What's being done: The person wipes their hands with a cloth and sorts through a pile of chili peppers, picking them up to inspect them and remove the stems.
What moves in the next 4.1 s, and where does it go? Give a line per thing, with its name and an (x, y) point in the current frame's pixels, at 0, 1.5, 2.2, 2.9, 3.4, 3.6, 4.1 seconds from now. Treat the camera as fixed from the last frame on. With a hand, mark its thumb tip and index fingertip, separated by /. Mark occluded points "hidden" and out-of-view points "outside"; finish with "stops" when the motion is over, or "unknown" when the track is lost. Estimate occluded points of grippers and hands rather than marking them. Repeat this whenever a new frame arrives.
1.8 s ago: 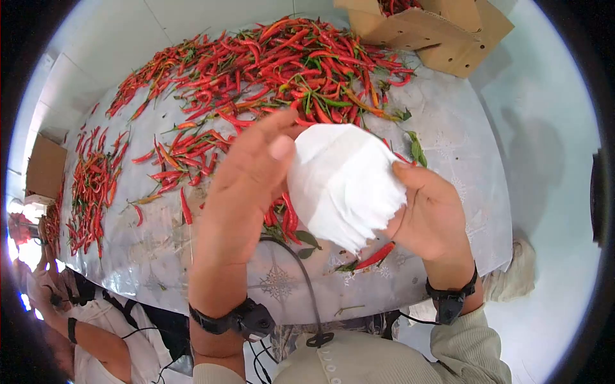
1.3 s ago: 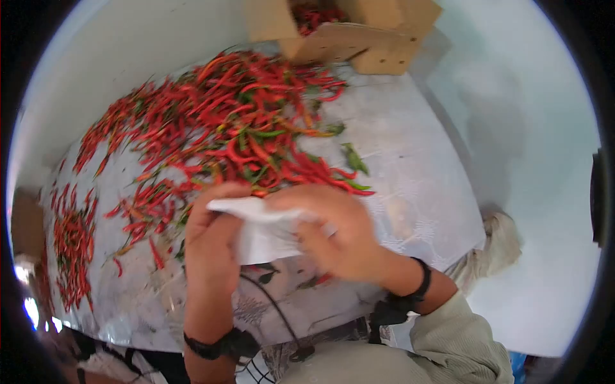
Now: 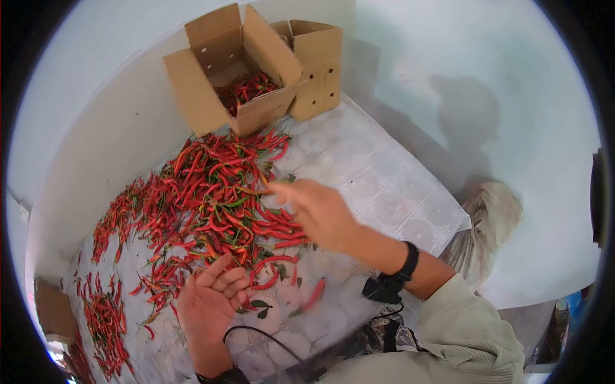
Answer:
long yellow-orange chili: (255, 190) (250, 191) (234, 277) (219, 277) (223, 253) stops
tapered bright red chili: (314, 295) (314, 295) (314, 295) (290, 288) (264, 261) (258, 266) (233, 281)
left hand: (184, 273)/(225, 257) (225, 285)/(228, 279) (216, 279)/(220, 271) (201, 275)/(207, 269) (203, 275)/(183, 260) (216, 280)/(208, 267) (236, 286)/(239, 279)
right hand: (292, 205)/(275, 185) (260, 194)/(258, 187) (255, 285)/(246, 269) (296, 290)/(291, 281) (263, 258)/(263, 259) (257, 262)/(257, 261) (270, 240)/(273, 231)

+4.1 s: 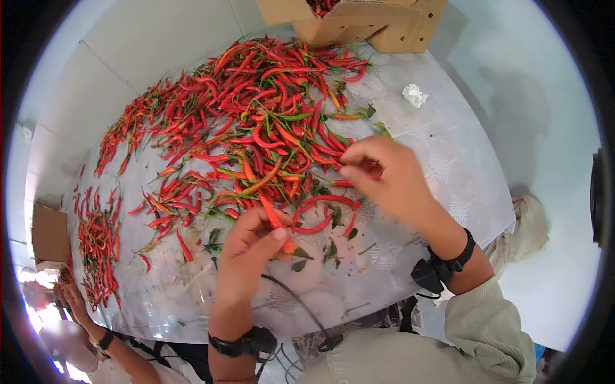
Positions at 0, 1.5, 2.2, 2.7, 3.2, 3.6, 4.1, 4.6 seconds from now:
tapered bright red chili: (275, 221) (275, 213) (266, 212) (270, 216) (280, 218) (283, 219) (277, 217) (274, 216)
red chili with yellow-green stem: hidden (343, 187) (283, 251) (276, 248) (283, 256) (286, 262) stops
curved red chili: hidden hidden (337, 165) (330, 170) (327, 187) (300, 226) (297, 223) (295, 230)
left hand: (282, 230)/(286, 219) (283, 230)/(291, 217) (265, 219)/(280, 211) (258, 210)/(279, 206) (271, 215)/(289, 210) (290, 230)/(297, 214) (283, 229)/(291, 213) (282, 230)/(290, 215)
right hand: (344, 176)/(349, 165) (345, 197)/(345, 181) (352, 163)/(357, 152) (348, 173)/(352, 164) (342, 190)/(339, 175) (322, 205)/(317, 183) (354, 163)/(360, 154) (363, 154)/(367, 149)

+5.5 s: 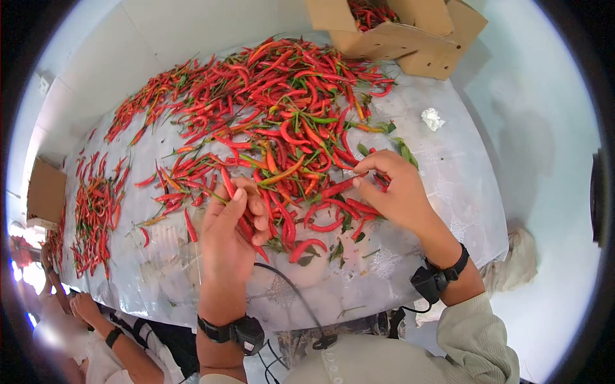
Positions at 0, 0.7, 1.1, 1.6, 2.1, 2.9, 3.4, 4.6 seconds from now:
tapered bright red chili: (231, 187) (256, 189) (256, 195) (263, 198) hidden hidden hidden hidden
red chili with yellow-green stem: (250, 238) (261, 242) (260, 244) (269, 248) (283, 245) (247, 232) (247, 227) hidden
slender orange-red chili: hidden hidden hidden (279, 162) (292, 201) (232, 175) (218, 182) hidden
left hand: (238, 190)/(246, 185) (257, 193)/(271, 199) (263, 195)/(274, 200) (270, 201)/(281, 200) (281, 202)/(292, 193) (234, 195)/(236, 177) (221, 191)/(230, 183) (273, 194)/(281, 186)
right hand: (360, 181)/(362, 174) (330, 148)/(332, 138) (289, 145)/(295, 134) (309, 165)/(308, 152) (309, 230)/(303, 220) (323, 206)/(325, 187) (296, 226)/(297, 212) (307, 204)/(305, 195)

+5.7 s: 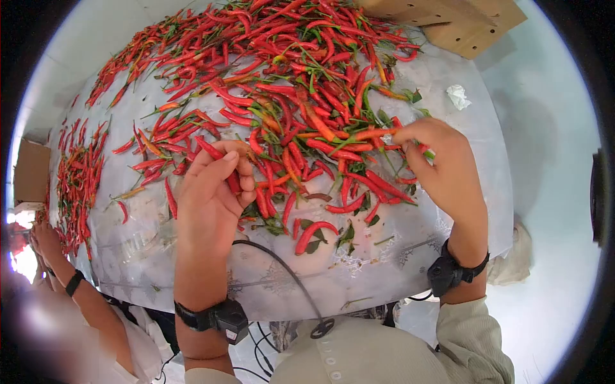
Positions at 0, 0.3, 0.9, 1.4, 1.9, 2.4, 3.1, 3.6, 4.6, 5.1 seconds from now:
pointed red chili: (221, 163) (249, 169) (239, 167) (300, 205) (256, 172) (254, 169) (264, 178) (258, 162) hidden hidden
straight red chili with stem: (332, 150) (328, 155) (322, 186) (325, 218) (272, 184) (272, 184) (275, 183) (270, 170) hidden hidden
short orange-red chili: (356, 147) hidden hidden hidden (349, 153) (345, 212) (283, 187) (278, 177) hidden hidden
red chili with orange tip: hidden hidden hidden hidden hidden (327, 145) (327, 144) (322, 141) (161, 149) hidden
red chili with green stem: (375, 133) (435, 137) (435, 137) (435, 137) (435, 137) (435, 137) (435, 137) hidden hidden hidden
left hand: (227, 155)/(234, 147) (256, 166)/(267, 159) (251, 167)/(260, 157) (326, 228)/(326, 204) (276, 187)/(286, 174) (282, 186)/(288, 175) (290, 193)/(292, 183) (282, 183)/(289, 171) (134, 160)/(152, 135) (170, 142)/(198, 130)
right hand: (411, 150)/(403, 142) (368, 162)/(369, 149) (354, 192)/(361, 180) (338, 190)/(345, 175) (373, 163)/(377, 149) (371, 201)/(369, 187) (363, 153)/(366, 136) (368, 165)/(375, 154) (424, 116)/(416, 112) (421, 123)/(427, 119)

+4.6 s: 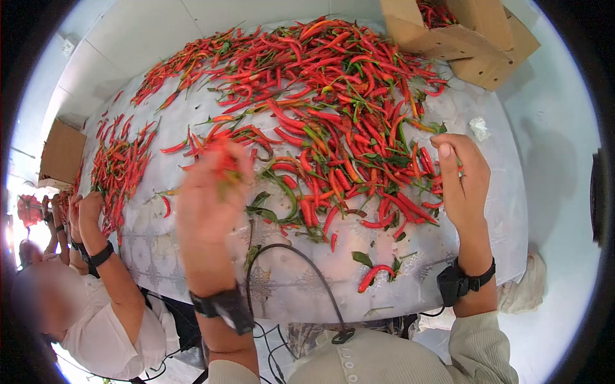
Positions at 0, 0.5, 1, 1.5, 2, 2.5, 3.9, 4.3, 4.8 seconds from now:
red chili with long green stem: hidden hidden hidden (368, 159) (363, 160) (381, 150) hidden hidden hidden
orange chili with green stem: hidden hidden hidden hidden hidden hidden hidden (413, 151) (355, 199)
left hand: (199, 158)/(217, 141) (238, 149)/(262, 143) (361, 219)/(363, 213) (357, 218)/(359, 210) (350, 216)/(357, 207) (346, 213)/(354, 204) (347, 217)/(353, 207) (347, 214)/(353, 205) (359, 217)/(359, 203)
right hand: (446, 146)/(440, 143) (444, 152)/(450, 149) (394, 187)/(401, 172) (402, 169)/(408, 163) (414, 166)/(415, 159) (425, 162)/(425, 154) (438, 138)/(446, 141) (417, 175)/(427, 173) (371, 227)/(376, 207)

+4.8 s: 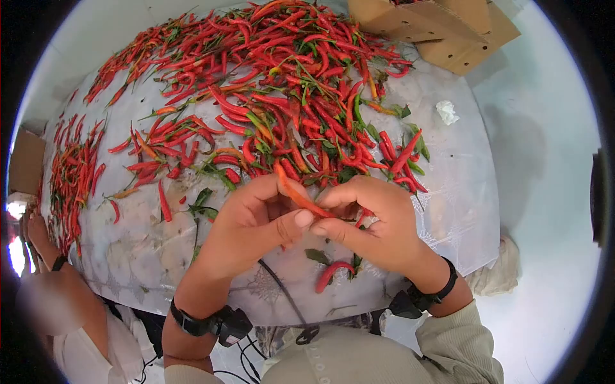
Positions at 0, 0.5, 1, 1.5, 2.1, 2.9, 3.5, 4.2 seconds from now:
orange chili with green stem: (300, 195) (243, 173) (271, 184) (286, 196) (248, 167) (259, 170) (274, 182) (269, 185)
thick red chili: hidden (376, 198) (361, 195) (318, 209) (265, 190) (274, 197) (285, 193) (280, 189)
slim red chili: hidden hidden hidden hidden (351, 202) (365, 180) (292, 214) (291, 201)
left hand: (305, 216)/(305, 199) (227, 166)/(247, 156) (273, 191)/(289, 185) (295, 200)/(312, 198) (261, 181)/(275, 174) (275, 190)/(287, 180) (293, 205)/(299, 187) (297, 210)/(296, 177)
right hand: (321, 227)/(326, 203) (382, 162)/(388, 155) (369, 202)/(377, 193) (329, 231)/(326, 224) (363, 215)/(367, 198) (368, 183)/(358, 173) (393, 157)/(403, 166) (355, 188)/(354, 188)

